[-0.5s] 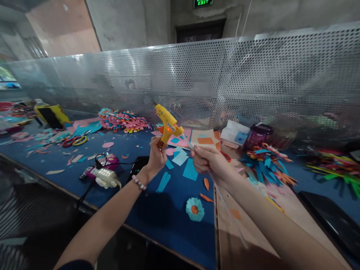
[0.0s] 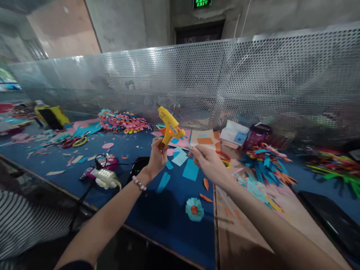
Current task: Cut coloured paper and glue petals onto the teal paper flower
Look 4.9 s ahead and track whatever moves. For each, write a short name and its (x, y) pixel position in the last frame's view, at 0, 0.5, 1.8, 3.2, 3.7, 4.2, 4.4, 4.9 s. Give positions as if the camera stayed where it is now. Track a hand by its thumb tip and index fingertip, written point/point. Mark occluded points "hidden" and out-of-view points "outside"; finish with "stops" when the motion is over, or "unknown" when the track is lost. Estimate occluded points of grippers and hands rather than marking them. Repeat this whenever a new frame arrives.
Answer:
yellow hot glue gun: (170, 124) (170, 124) (174, 126) (176, 115) (264, 123) (271, 195) (255, 199) (244, 191)
long translucent glue stick: (215, 187) (214, 187) (212, 184) (204, 185) (340, 210) outside (358, 265) (345, 257)
left hand: (167, 147)/(165, 141) (167, 148)/(164, 141) (169, 148)/(167, 141) (162, 144)/(161, 136) (115, 201)/(120, 203) unknown
right hand: (192, 147)/(189, 157) (190, 150)/(194, 156) (193, 150)/(196, 154) (157, 144)/(157, 130) (232, 140)/(222, 129) (251, 210)/(252, 224) (249, 207)/(247, 206) (237, 201)/(231, 199)

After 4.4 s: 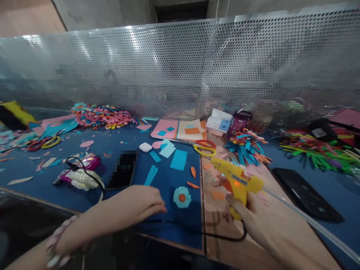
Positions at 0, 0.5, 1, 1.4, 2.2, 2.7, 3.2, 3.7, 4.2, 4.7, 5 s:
yellow hot glue gun: (236, 180) (227, 174) (217, 167) (217, 168) (215, 169) (229, 171) (220, 180) (218, 178) (218, 177) (220, 171) (220, 194)
long translucent glue stick: (314, 223) (305, 216) (284, 208) (285, 208) (283, 208) (292, 203) (275, 198) (270, 195) (272, 194) (274, 178) (287, 214)
orange paper petal: (193, 185) (195, 186) (200, 179) (201, 180) (200, 180) (188, 166) (186, 166) (186, 166) (186, 166) (178, 150) (182, 154)
left hand: (165, 210)/(168, 213) (194, 185)/(196, 186) (197, 179)/(200, 180) (198, 179)/(201, 181) (200, 177)/(199, 179) (188, 164)/(186, 167) (185, 164)/(182, 166) (185, 165)/(182, 167) (185, 164)/(183, 166) (176, 149)/(175, 152) (179, 153)/(179, 156)
right hand: (231, 188)/(229, 187) (221, 183)/(216, 183) (207, 177)/(208, 176) (208, 178)/(207, 176) (204, 180)/(207, 183) (216, 180)/(215, 186) (212, 188)/(216, 200) (211, 186)/(218, 203) (211, 186)/(218, 200) (216, 178)/(221, 193) (220, 196)/(225, 216)

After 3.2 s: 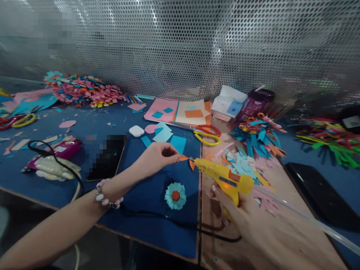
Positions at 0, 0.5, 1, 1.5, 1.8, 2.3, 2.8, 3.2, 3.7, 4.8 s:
yellow hot glue gun: (226, 179) (222, 178) (221, 175) (228, 175) (226, 208) (217, 222) stops
long translucent glue stick: (312, 221) (305, 216) (306, 212) (326, 197) (339, 256) (345, 268) outside outside stops
orange paper petal: (182, 158) (183, 159) (183, 158) (173, 138) (178, 143) (182, 154) (180, 161) (191, 155) (224, 158) (199, 164)
teal paper flower: (175, 196) (175, 196) (175, 196) (175, 196) (175, 196) (175, 196) (175, 196) (175, 196) (174, 198) (187, 179)
left hand: (181, 157)/(178, 158) (182, 158)/(177, 159) (181, 157)/(179, 159) (169, 138)/(169, 140) (174, 143)/(174, 146) (179, 153)/(179, 154) (177, 156)/(178, 156) (179, 176)/(175, 170) (178, 201)/(172, 187) (188, 177)/(182, 171)
right hand: (214, 189)/(218, 203) (213, 187)/(220, 208) (213, 186)/(219, 201) (223, 181)/(227, 200) (225, 205)/(229, 230) (224, 190)/(234, 210) (182, 159)/(185, 161) (195, 157)/(194, 162) (248, 150)/(247, 153) (201, 169)/(200, 174)

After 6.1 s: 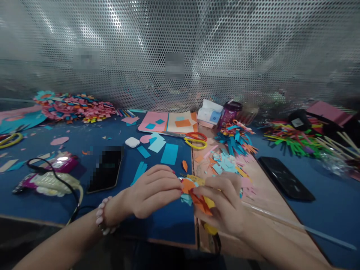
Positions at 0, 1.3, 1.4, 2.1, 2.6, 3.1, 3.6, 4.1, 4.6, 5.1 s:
orange paper petal: (199, 202) (196, 209) (196, 209) (196, 213) (194, 219) (197, 211) (197, 205) (198, 200) stops
left hand: (173, 197)/(181, 195) (170, 206)/(182, 207) (170, 207)/(180, 209) (171, 205)/(174, 207) (170, 205)/(176, 208) (173, 202)/(180, 202) (172, 197)/(181, 197) (173, 195)/(184, 194) stops
right hand: (198, 200)/(195, 191) (200, 210)/(198, 190) (200, 211)/(196, 194) (220, 212)/(197, 197) (199, 198)/(205, 201) (203, 185)/(203, 189) (203, 184)/(202, 171) (203, 180)/(206, 179) stops

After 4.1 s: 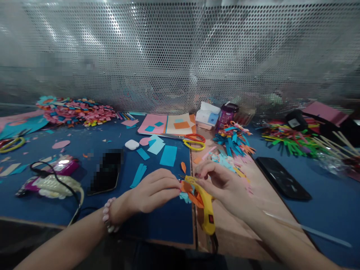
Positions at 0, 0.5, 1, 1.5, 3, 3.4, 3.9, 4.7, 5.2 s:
orange paper petal: (195, 200) (195, 199) (194, 198) (186, 167) (188, 179) (185, 169) (180, 158) (190, 175) (195, 206)
teal paper flower: (186, 191) (186, 190) (185, 189) (179, 174) (183, 183) (181, 180) (176, 171) (183, 183) (182, 210)
left hand: (171, 195)/(180, 194) (172, 195)/(181, 194) (172, 195)/(181, 194) (173, 174)/(173, 171) (176, 185)/(174, 181) (176, 179)/(172, 170) (177, 169)/(171, 159) (183, 181)/(177, 166) (181, 209)/(185, 205)
right hand: (199, 180)/(201, 179) (200, 179)/(200, 179) (198, 179)/(201, 179) (214, 161)/(214, 159) (199, 179)/(195, 182) (205, 162)/(204, 167) (232, 161)/(225, 157) (187, 181)/(185, 181) (191, 205)/(194, 208)

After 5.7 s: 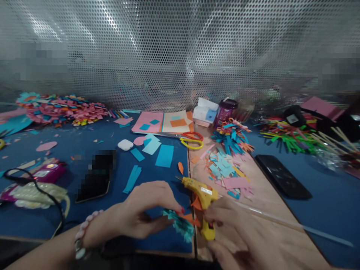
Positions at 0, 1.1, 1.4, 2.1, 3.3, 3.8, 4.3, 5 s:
yellow hot glue gun: (204, 197) (236, 187) (236, 188) (245, 193) (225, 196) (222, 198) (221, 197) (224, 194)
long translucent glue stick: (287, 222) (318, 250) (319, 257) (316, 249) (309, 253) (301, 255) (299, 255) (305, 262)
orange paper petal: (192, 220) (178, 182) (173, 182) stops
teal paper flower: (180, 224) (168, 192) (164, 194) stops
left hand: (169, 219)/(185, 215) (172, 182)/(170, 180) (170, 170)/(160, 177) (179, 169)/(179, 167) (181, 169)/(180, 168) stops
right hand: (206, 242)/(200, 220) (231, 207)/(231, 201) (228, 205)/(223, 204) (231, 209)/(233, 202) (213, 209)/(210, 205) (211, 211)/(209, 203) (210, 211)/(208, 205) (213, 210)/(210, 202)

